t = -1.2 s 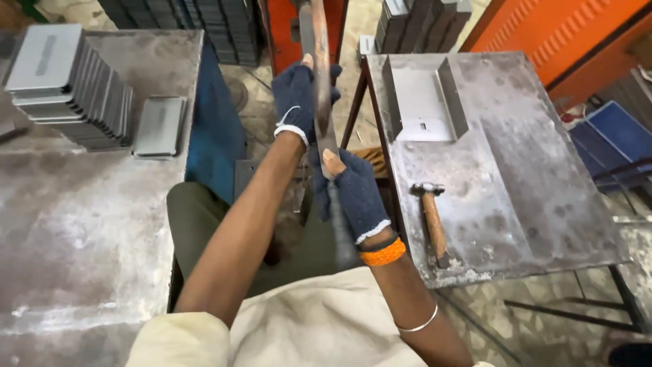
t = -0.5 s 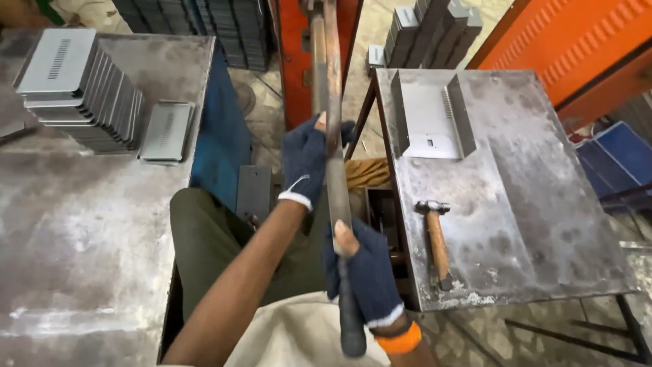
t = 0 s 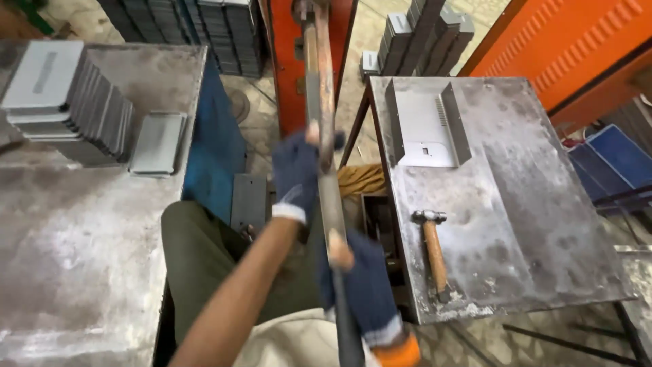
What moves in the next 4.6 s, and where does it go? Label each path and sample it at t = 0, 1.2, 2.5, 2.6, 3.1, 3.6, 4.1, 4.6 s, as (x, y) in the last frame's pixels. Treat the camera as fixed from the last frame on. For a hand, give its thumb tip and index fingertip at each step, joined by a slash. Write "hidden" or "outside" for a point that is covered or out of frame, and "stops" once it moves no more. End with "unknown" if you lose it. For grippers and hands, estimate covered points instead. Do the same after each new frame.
long flat metal file with black handle: (331, 207) (339, 178) (330, 183) (329, 207) (328, 222) (330, 202) (343, 188) (425, 162)
left hand: (315, 129)/(325, 141) (281, 134)/(289, 131) (313, 87)/(331, 87) (314, 113)/(330, 113) (313, 120)/(322, 134) (318, 107)/(337, 110) (307, 94)/(326, 98) (273, 155)/(281, 163)
right hand: (336, 240)/(329, 261) (407, 227)/(378, 193) (324, 211)/(317, 230) (332, 244)/(328, 265) (332, 256)/(326, 278) (333, 241)/(326, 263) (347, 220)/(346, 240) (420, 184)/(422, 182)

